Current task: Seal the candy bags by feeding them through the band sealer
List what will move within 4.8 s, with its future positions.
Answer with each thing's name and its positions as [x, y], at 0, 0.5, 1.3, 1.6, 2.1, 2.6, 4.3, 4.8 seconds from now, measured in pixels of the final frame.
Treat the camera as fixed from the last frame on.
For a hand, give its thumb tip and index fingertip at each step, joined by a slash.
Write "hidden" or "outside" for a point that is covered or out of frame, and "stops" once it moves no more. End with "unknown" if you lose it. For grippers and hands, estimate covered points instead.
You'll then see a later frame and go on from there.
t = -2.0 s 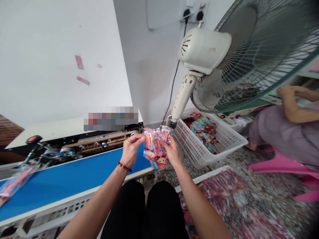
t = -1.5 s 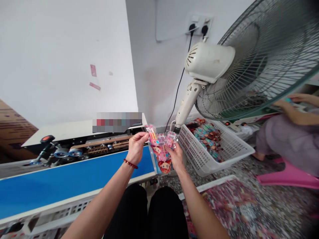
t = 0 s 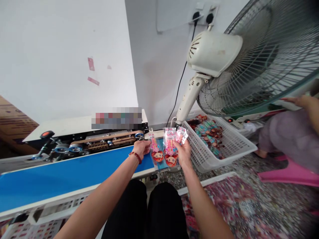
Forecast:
bunch of pink candy bags: [172, 147] [168, 147] [167, 148] [166, 147] [164, 146] [162, 147] [164, 145] [165, 145]
pink cartoon candy bag: [156, 149] [134, 153] [61, 168] [61, 168] hidden hidden hidden hidden
pink cartoon candy bag: hidden hidden [154, 150] [152, 151] [138, 152] [97, 162] hidden hidden
left hand: [155, 141]/[150, 143] [133, 146]/[128, 147] [157, 142]/[151, 145] [153, 141]/[149, 145] [135, 145]/[132, 145] [158, 144]/[155, 146] unknown
right hand: [174, 141]/[176, 137] [168, 142]/[171, 138] [163, 141]/[166, 138] [165, 142]/[168, 138] [164, 141]/[166, 137] [161, 142]/[164, 138] [163, 141]/[165, 138] [163, 141]/[166, 138]

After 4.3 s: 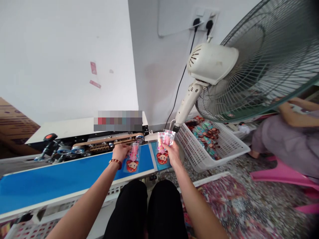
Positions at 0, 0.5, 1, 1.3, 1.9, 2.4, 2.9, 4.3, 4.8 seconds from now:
bunch of pink candy bags: [163, 147] [164, 148] [172, 146] [174, 147] [159, 148] [167, 144] [176, 145] hidden hidden
pink cartoon candy bag: hidden [133, 150] [157, 150] [151, 151] [111, 161] [111, 161] [111, 161] hidden hidden
pink cartoon candy bag: hidden hidden hidden hidden hidden [157, 147] [153, 150] [48, 178] hidden
right hand: [163, 144]/[165, 141] [163, 143]/[165, 141] [171, 141]/[174, 139] [174, 143]/[177, 140] [157, 144]/[160, 141] [165, 142]/[167, 141] [174, 142]/[176, 141] [188, 170]/[187, 168] [213, 216]/[212, 213]

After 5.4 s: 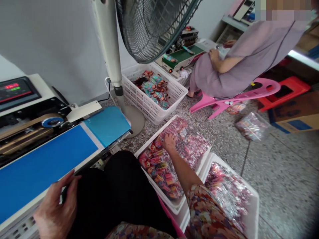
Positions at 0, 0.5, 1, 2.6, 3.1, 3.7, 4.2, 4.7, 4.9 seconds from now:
bunch of pink candy bags: hidden hidden [159, 137] [103, 128] [101, 125] [104, 123] [100, 125] stops
left hand: [77, 181]/[70, 169] [77, 181]/[77, 174] [119, 162]/[111, 143] unknown
right hand: [162, 141]/[166, 136] [159, 140]/[162, 135] [161, 138]/[165, 127] [96, 124]/[99, 115] [95, 120]/[97, 113] [94, 119]/[98, 113] [88, 120]/[94, 114] [88, 117]/[96, 112] [89, 117]/[97, 111]

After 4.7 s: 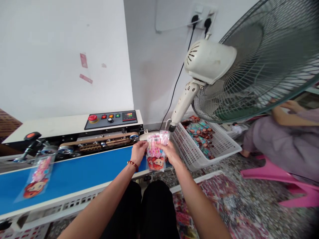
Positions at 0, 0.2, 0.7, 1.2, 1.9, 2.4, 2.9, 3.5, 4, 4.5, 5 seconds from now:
bunch of pink candy bags: [157, 151] [157, 151] [154, 152] [156, 153] [160, 151] [167, 150] [176, 153] [178, 154] [164, 154] [154, 153] [157, 154]
pink cartoon candy bag: hidden hidden hidden hidden hidden [150, 139] [155, 144] [154, 154] [127, 159] [95, 164] [95, 164]
right hand: [156, 143]/[158, 140] [156, 143]/[158, 140] [157, 144]/[159, 140] [155, 145]/[159, 140] [162, 145]/[165, 140] [168, 144]/[171, 139] [179, 148]/[182, 143] [180, 149]/[183, 142] [167, 148]/[169, 142] [154, 145]/[156, 140] [155, 144]/[158, 141]

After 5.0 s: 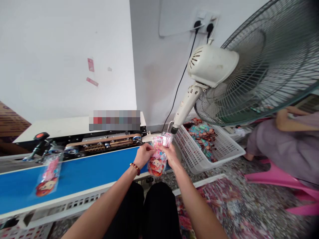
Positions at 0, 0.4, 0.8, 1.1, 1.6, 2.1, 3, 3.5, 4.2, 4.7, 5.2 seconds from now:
bunch of pink candy bags: [159, 155] [161, 155] [161, 155] [160, 156] [160, 156] [162, 156] [163, 155] [162, 155] [160, 154] [166, 152] [172, 151]
pink cartoon candy bag: hidden [153, 153] [146, 150] [131, 155] [88, 167] [88, 167] hidden hidden hidden hidden hidden
pink cartoon candy bag: hidden hidden hidden hidden hidden [144, 154] [61, 171] [61, 171] hidden hidden hidden
pink cartoon candy bag: hidden hidden hidden hidden hidden hidden [151, 154] [124, 158] [57, 175] hidden hidden
left hand: [157, 150]/[152, 151] [154, 147]/[148, 150] [144, 148]/[142, 150] [126, 152]/[125, 153] [149, 148]/[150, 149] [136, 146]/[139, 149] [147, 145]/[147, 149] [120, 150]/[117, 151] [151, 153]/[150, 152] [155, 149]/[153, 151] [155, 143]/[151, 146]
right hand: [158, 145]/[160, 142] [158, 148]/[161, 143] [160, 147]/[163, 142] [159, 147]/[161, 142] [160, 147]/[162, 142] [162, 147]/[165, 142] [160, 145]/[162, 141] [159, 145]/[162, 142] [158, 144]/[161, 142] [164, 146]/[166, 143] [169, 145]/[173, 142]

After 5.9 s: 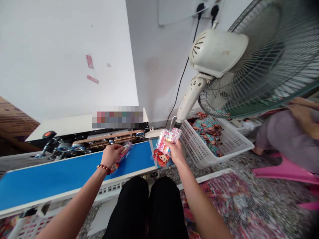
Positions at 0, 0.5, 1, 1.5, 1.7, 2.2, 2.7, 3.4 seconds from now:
bunch of pink candy bags: [165, 147] [170, 147] [179, 149] [164, 148] [161, 147] [162, 148] [167, 148] [175, 147]
pink cartoon candy bag: [120, 157] [147, 146] [151, 148] [120, 155] [103, 160] [103, 160] hidden hidden
pink cartoon candy bag: hidden hidden hidden hidden hidden hidden [153, 144] [158, 149]
left hand: [125, 147]/[124, 150] [145, 143]/[144, 143] [148, 142]/[145, 143] [116, 148]/[113, 147] [137, 147]/[135, 145] [155, 142]/[153, 144] [150, 140]/[149, 141] [156, 141]/[152, 144]
right hand: [164, 141]/[167, 137] [169, 141]/[173, 137] [177, 144]/[181, 140] [162, 143]/[165, 139] [158, 141]/[161, 136] [160, 143]/[162, 139] [164, 141]/[167, 137] [173, 140]/[176, 136]

